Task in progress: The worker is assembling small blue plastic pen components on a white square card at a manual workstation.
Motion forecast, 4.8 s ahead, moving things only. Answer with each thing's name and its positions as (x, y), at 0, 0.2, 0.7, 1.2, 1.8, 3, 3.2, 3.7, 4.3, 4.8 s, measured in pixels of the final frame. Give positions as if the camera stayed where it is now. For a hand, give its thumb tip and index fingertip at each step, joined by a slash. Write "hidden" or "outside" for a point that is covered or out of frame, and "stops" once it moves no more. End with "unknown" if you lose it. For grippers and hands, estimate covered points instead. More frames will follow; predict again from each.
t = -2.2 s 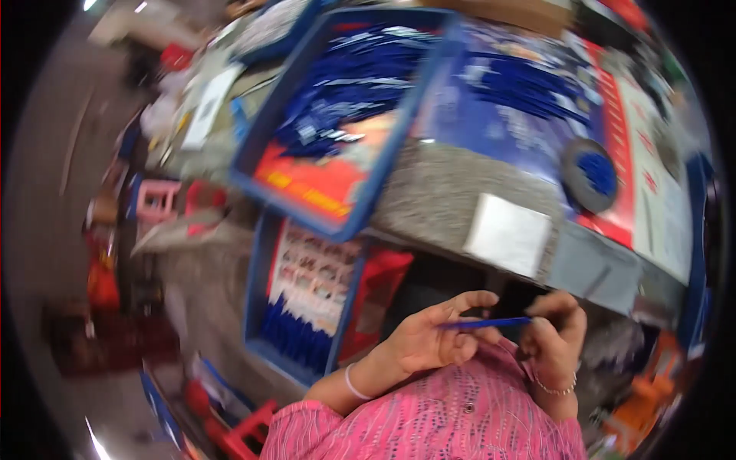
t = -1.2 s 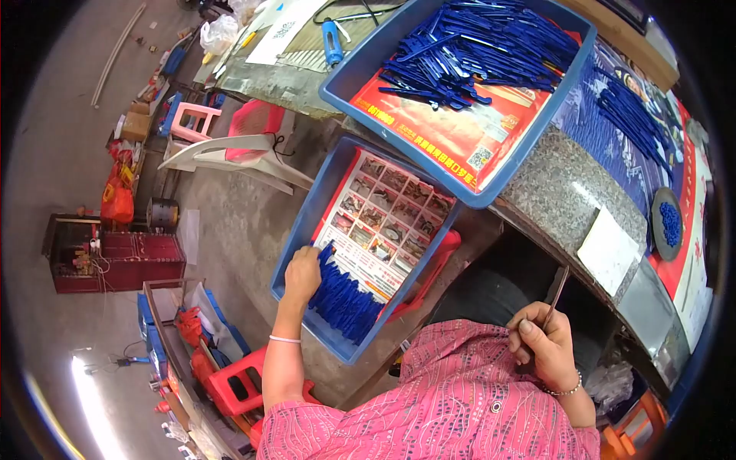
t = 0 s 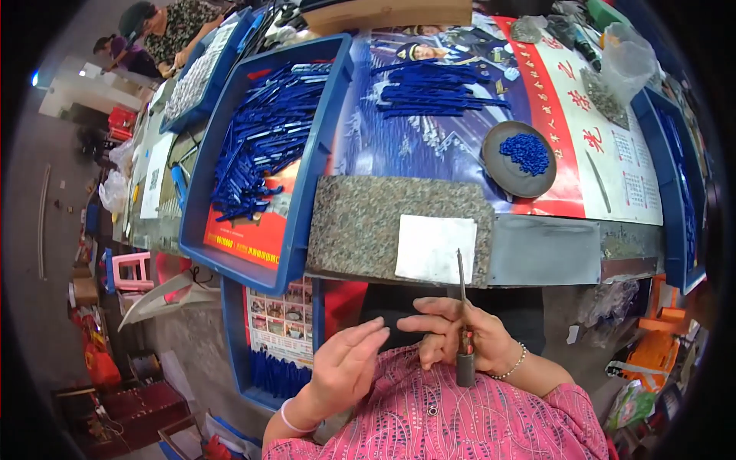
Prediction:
thin metal hand tool with dark handle: (465, 316) (481, 306) (551, 283) (539, 287) (537, 279) (585, 244) (571, 194) (515, 157) (563, 192) (532, 274)
long blue plastic piece: hidden hidden hidden hidden (498, 83) (438, 308) (437, 305) (439, 306) (437, 303) (449, 286)
left hand: (371, 346)/(379, 329) (370, 330)/(380, 316) (357, 166)/(369, 155) (482, 116)/(489, 107) (490, 91)/(505, 76) (433, 342)/(444, 328) (430, 340)/(441, 322) (434, 341)/(441, 324) (435, 337)/(442, 321) (448, 322)/(457, 305)
right hand: (467, 297)/(413, 305) (469, 325)/(441, 333) (529, 282)/(509, 281) (511, 289)/(500, 283) (505, 287)/(495, 277) (555, 241)/(550, 235) (556, 203)/(555, 193) (527, 175)/(531, 168) (544, 201)/(546, 193) (518, 291)/(513, 289)

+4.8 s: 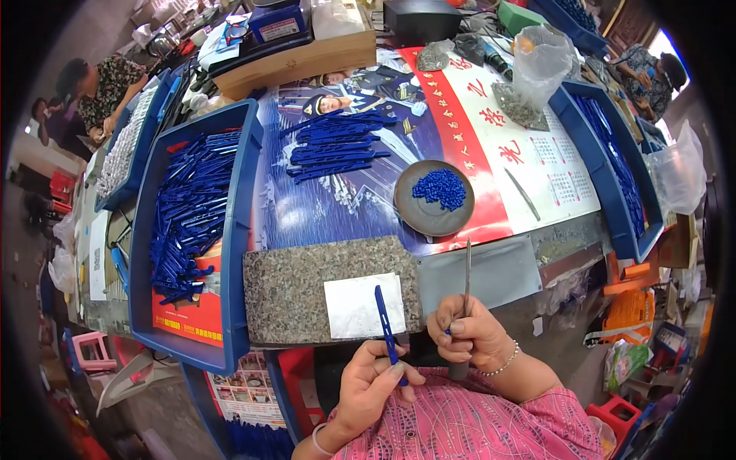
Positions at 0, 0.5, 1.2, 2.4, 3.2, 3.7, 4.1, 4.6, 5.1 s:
thin metal hand tool with dark handle: (466, 307) (467, 310) (448, 361) (442, 371) (439, 373) (449, 369) (445, 370) (434, 377) (439, 375)
long blue plastic piece: (388, 333) (404, 331) (413, 317) (423, 326) (419, 330) (424, 330) (428, 329) (409, 325) (421, 328)
left hand: (396, 367)/(400, 349) (406, 364)/(412, 347) (406, 366)/(409, 344) (409, 375)/(398, 348) stops
right hand: (454, 327)/(450, 326) (456, 328)/(451, 325) (421, 359)/(420, 351) (418, 366)/(419, 364) (415, 367)/(416, 364) (427, 372)/(420, 365) (420, 372)/(418, 361) (412, 363)/(409, 358) (414, 370)/(410, 361)

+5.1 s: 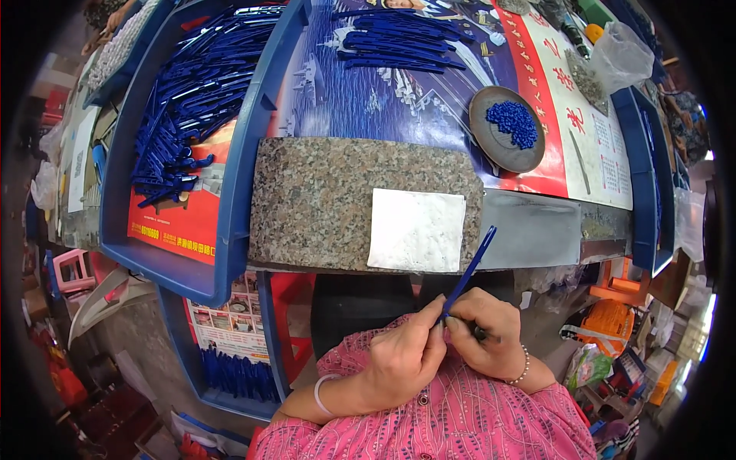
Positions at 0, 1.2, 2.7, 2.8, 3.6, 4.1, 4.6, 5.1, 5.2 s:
thin metal hand tool with dark handle: (480, 332) (466, 319) (501, 395) (491, 391) (453, 311) (443, 324) (513, 269) (508, 299) (506, 302)
long blue plastic piece: (469, 273) (453, 274) (468, 323) (459, 322) (422, 288) (424, 289) (429, 314) (429, 330) (430, 332)
left hand: (436, 327)/(439, 296) (432, 331)/(431, 302) (436, 304)/(463, 299) (438, 305)/(466, 299) (427, 287)/(438, 300) (429, 290)/(437, 308) (429, 309)/(432, 285) (428, 333)/(433, 317) (429, 334)/(435, 321)
right hand: (450, 321)/(451, 310) (448, 321)/(448, 315) (475, 339)/(471, 328) (469, 340)/(463, 329) (459, 293)/(437, 255) (463, 299)/(437, 256) (469, 285)/(458, 255) (469, 315)/(454, 305) (470, 318)/(455, 305)

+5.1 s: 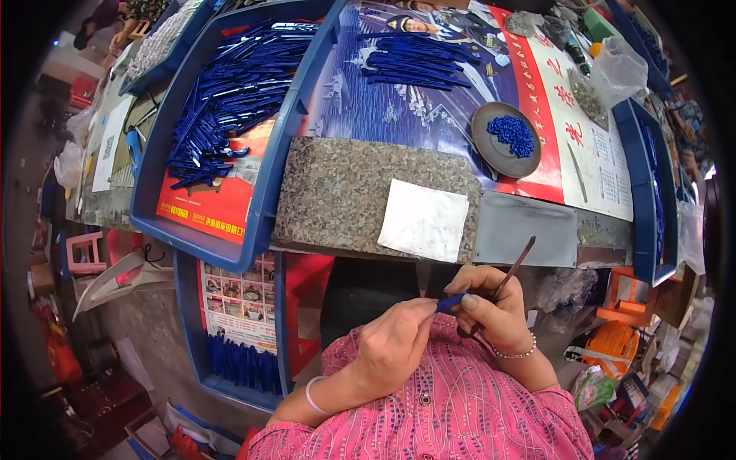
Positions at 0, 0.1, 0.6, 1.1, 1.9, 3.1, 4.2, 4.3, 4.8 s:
thin metal hand tool with dark handle: (501, 286) (500, 290) (492, 302) (493, 298) (509, 306) (571, 262) (539, 282) (536, 284) (408, 326)
long blue plastic piece: (429, 312) (430, 314) (434, 337) (436, 347) (457, 336) (525, 277) (475, 296) (438, 298) (208, 348)
left hand: (428, 317)/(432, 298) (429, 319)/(434, 303) (440, 334)/(443, 326) (449, 317)/(455, 332) (461, 341)/(460, 328) (522, 281)/(518, 270) (453, 296)/(472, 277) (408, 309)/(438, 286) (212, 351)/(208, 348)
right hand: (465, 299)/(452, 291) (466, 302)/(453, 292) (458, 314)/(449, 311) (465, 307)/(459, 312) (484, 317)/(472, 313) (553, 263)/(545, 249) (511, 283)/(511, 275) (487, 300)/(488, 291) (384, 343)/(380, 336)

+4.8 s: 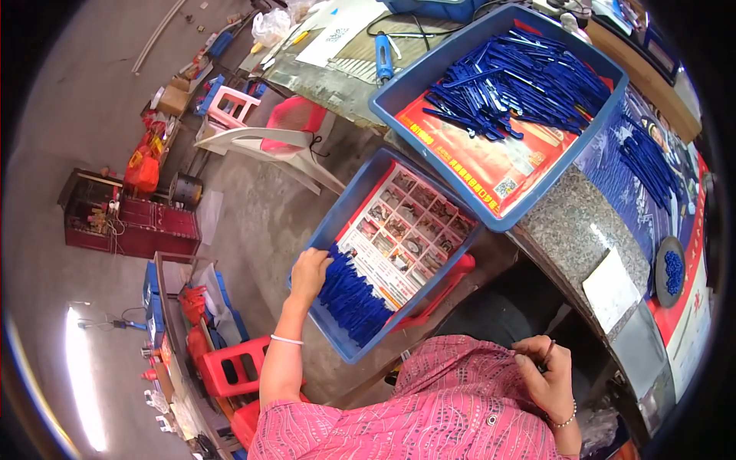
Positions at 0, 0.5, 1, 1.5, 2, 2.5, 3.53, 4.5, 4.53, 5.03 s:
thin metal hand tool with dark handle: (546, 356) (524, 362) (530, 370) (555, 374) (608, 388) (633, 387) (671, 263) (646, 354) stops
long blue plastic piece: hidden hidden hidden hidden (666, 208) (599, 364) (580, 327) (595, 336) stops
left hand: (332, 260)/(329, 255) (331, 253)/(331, 247) (641, 225)/(645, 223) (630, 185)/(631, 179) (662, 223)/(667, 212) (582, 366)/(589, 356) (565, 347)/(574, 342) (581, 356)/(586, 355) stops
right hand: (519, 359)/(520, 351) (514, 366)/(515, 355) (528, 380)/(529, 365) (546, 379)/(548, 367) (588, 379)/(595, 363) (611, 371)/(615, 359) (670, 281)/(674, 277) (637, 360)/(637, 353) (637, 361)/(637, 354) (639, 367)/(641, 349)

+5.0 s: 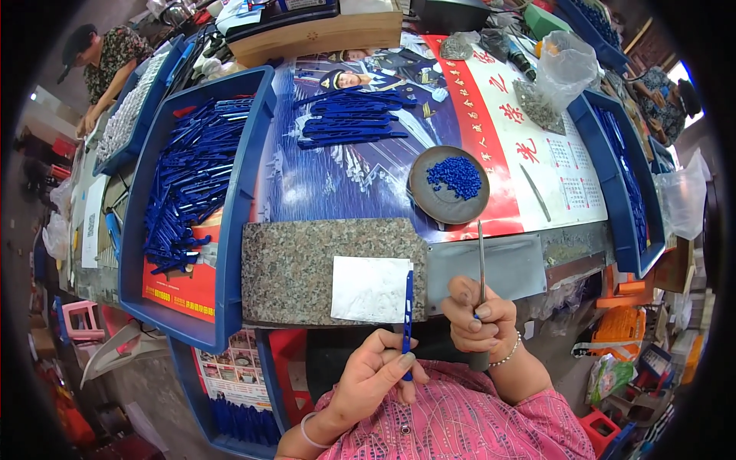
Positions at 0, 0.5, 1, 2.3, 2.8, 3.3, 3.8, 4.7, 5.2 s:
thin metal hand tool with dark handle: (482, 294) (481, 296) (478, 298) (440, 364) (446, 364) (453, 349) (450, 337) hidden hidden
long blue plastic piece: (408, 324) (410, 325) (413, 328) (419, 309) (435, 320) (426, 316) (424, 314) (426, 346) (387, 337)
left hand: (405, 356)/(411, 344) (405, 357)/(411, 345) (407, 358)/(415, 346) (408, 357)/(404, 331) (414, 369)/(411, 342) (408, 365)/(402, 339) (412, 367)/(404, 340) (387, 353)/(410, 337) (390, 333)/(412, 335)
right hand: (484, 312)/(468, 298) (478, 313)/(471, 308) (481, 308)/(472, 306) (420, 349)/(419, 343) (424, 359)/(431, 353) (423, 362)/(422, 354) (418, 356)/(424, 351) (438, 371)/(435, 365) (433, 323)/(416, 313)

